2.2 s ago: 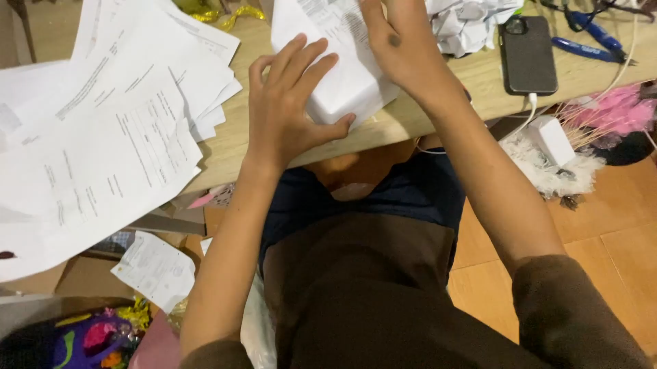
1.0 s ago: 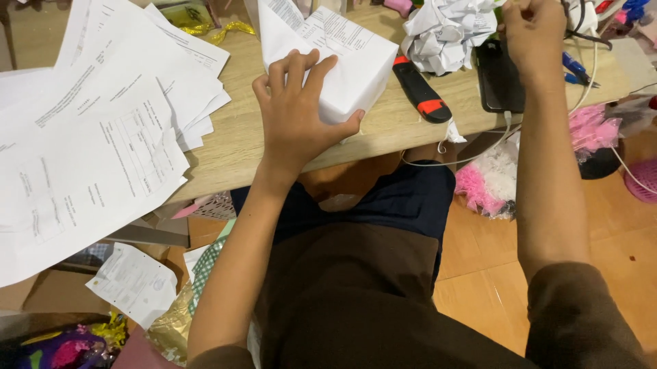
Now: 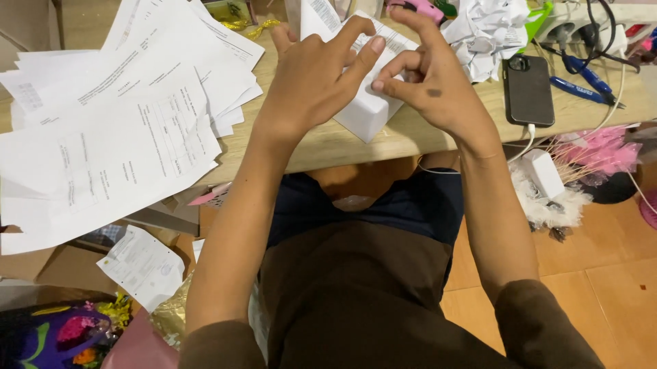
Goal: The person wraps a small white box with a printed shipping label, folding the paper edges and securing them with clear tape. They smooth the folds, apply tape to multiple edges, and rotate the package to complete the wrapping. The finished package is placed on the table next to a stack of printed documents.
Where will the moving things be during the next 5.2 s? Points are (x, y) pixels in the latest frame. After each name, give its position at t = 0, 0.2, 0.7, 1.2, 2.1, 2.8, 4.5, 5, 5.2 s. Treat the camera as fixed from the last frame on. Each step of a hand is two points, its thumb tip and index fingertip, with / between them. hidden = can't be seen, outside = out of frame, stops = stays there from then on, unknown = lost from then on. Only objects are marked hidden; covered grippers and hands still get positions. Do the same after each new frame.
small box wrapped in printed white paper: (361, 74) (363, 73) (368, 74) (371, 75) (371, 75) (372, 76) (366, 65) (370, 63) (374, 65)
left hand: (378, 45)/(373, 43) (367, 47)/(370, 65) (362, 52)/(358, 65) (366, 52)/(366, 64) (366, 57)/(363, 69) (366, 63)/(358, 68) (390, 131)/(381, 52) (387, 121)/(379, 51) (393, 124)/(377, 54)
right hand: (371, 85)/(388, 14) (368, 84)/(398, 15) (389, 80)/(415, 32) (418, 90)/(418, 75) (408, 111)/(373, 82) (410, 114)/(377, 86) unknown

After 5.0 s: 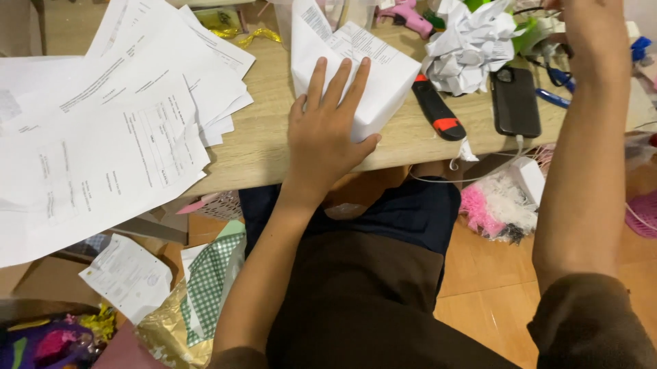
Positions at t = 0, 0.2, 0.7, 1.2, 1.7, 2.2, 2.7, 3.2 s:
small box wrapped in printed white paper: (357, 78) (361, 79) (365, 61) (364, 24) outside (362, 54) (363, 56) (364, 46)
left hand: (375, 135)/(366, 67) (381, 138)/(364, 70) (380, 126)/(368, 66) (377, 77)/(371, 50) (364, 13)/(364, 15) (356, 54)/(369, 57) (359, 53)/(369, 55) (361, 48)/(375, 32)

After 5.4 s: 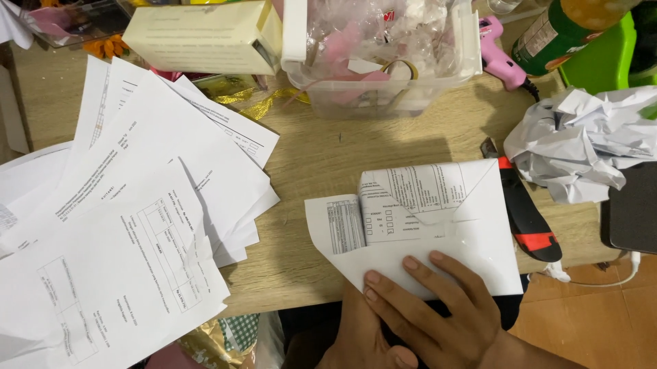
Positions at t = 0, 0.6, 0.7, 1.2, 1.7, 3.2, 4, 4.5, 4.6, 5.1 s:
small box wrapped in printed white paper: (436, 228) (437, 224) (438, 224) (453, 222) (439, 240) (441, 213) (434, 208) (437, 209) (437, 209) (430, 210)
left hand: (385, 352)/(423, 289) (433, 367)/(377, 232) outside/(383, 231) (386, 285)/(388, 221) (435, 299)/(465, 284) (478, 259)/(465, 271) (468, 255)/(471, 261) (470, 235)/(468, 245) (471, 233)/(464, 241) (489, 319)/(486, 285)
right hand: (396, 336)/(368, 290) (408, 309)/(392, 301) (409, 313)/(392, 304) (522, 354)/(480, 295) (506, 328)/(486, 295) (515, 272)/(503, 267) (502, 276)/(470, 251) (495, 258)/(478, 246) (496, 257)/(479, 245) (494, 266)/(473, 251)

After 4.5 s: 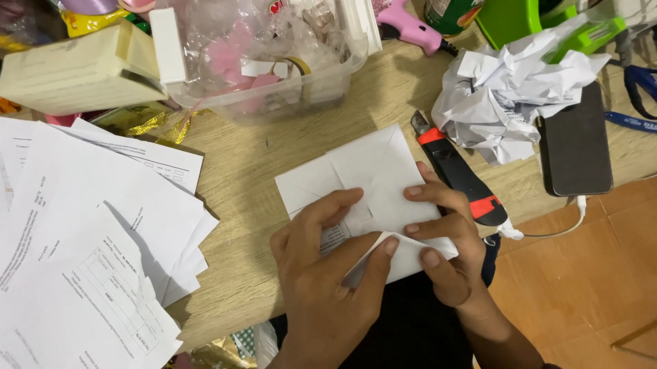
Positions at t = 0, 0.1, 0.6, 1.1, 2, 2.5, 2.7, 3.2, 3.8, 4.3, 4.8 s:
small box wrapped in printed white paper: (359, 209) (360, 209) (351, 213) (316, 204) (314, 207) (336, 196) (337, 196) (336, 198) (330, 200) stops
left hand: (389, 234)/(390, 244) (390, 231)/(385, 240) (415, 319)/(413, 282) (325, 271)/(327, 226) (346, 284)/(329, 232) (392, 262)/(359, 221) (392, 260)/(359, 223) (390, 259)/(355, 227) (384, 264)/(354, 232) (376, 252)/(372, 250) (379, 250)/(382, 247)
right hand: (427, 247)/(412, 236) (427, 247)/(413, 235) (424, 257)/(406, 243) (370, 273)/(360, 250) outside/(624, 121) outside/(603, 25) (633, 33)/(599, 67) (625, 75)/(610, 69) (424, 255)/(457, 187) (418, 245)/(442, 200) (423, 243)/(443, 208)

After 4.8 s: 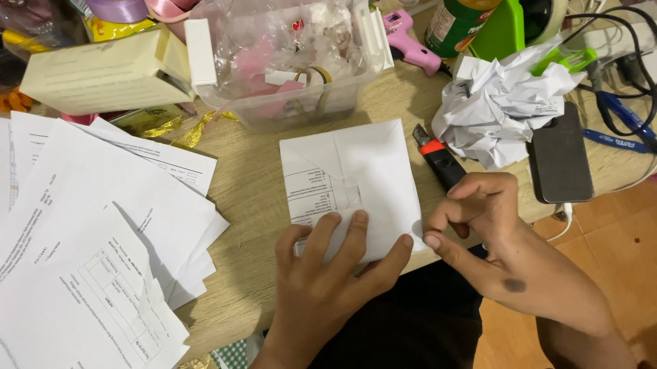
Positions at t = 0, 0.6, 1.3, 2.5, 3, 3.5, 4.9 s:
small box wrapped in printed white paper: (351, 195) (352, 190) (349, 193) (332, 187) (368, 211) (370, 214) (361, 209)
left hand: (397, 244)/(403, 239) (396, 245)/(406, 234) (405, 245)/(405, 236) (370, 252)/(331, 210) (358, 283)/(317, 235) (365, 298)/(315, 233) (315, 240)/(352, 214)
right hand: (436, 239)/(457, 204) (438, 242)/(456, 210) (429, 247)/(450, 232) (619, 74)/(608, 73) (590, 17)/(571, 53) (606, 86)/(612, 97) (319, 290)/(339, 242)

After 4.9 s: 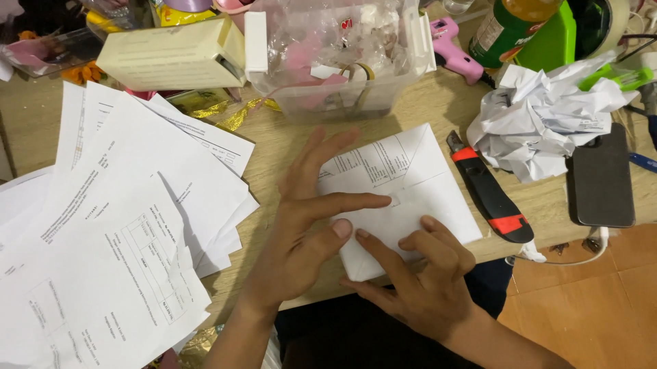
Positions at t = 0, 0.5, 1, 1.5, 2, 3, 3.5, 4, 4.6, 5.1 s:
small box wrapped in printed white paper: (392, 201) (393, 199) (393, 201) (393, 198) (384, 196) (379, 187) stops
left hand: (349, 220)/(384, 203) (349, 214)/(377, 195) (354, 213)/(375, 178) (349, 205)/(386, 195) (339, 204)/(329, 182) (422, 253)/(403, 212) (459, 287)/(434, 262) (399, 273)/(427, 243) (392, 268)/(420, 233) (408, 282)/(422, 229)
right hand: (340, 276)/(365, 232) (340, 276)/(363, 235) (342, 276)/(358, 238) (343, 278)/(360, 241) (434, 289)/(429, 250) (650, 93)/(639, 98) (450, 279)/(438, 267) (451, 251)/(481, 190) (453, 252)/(417, 243) (449, 254)/(414, 245)

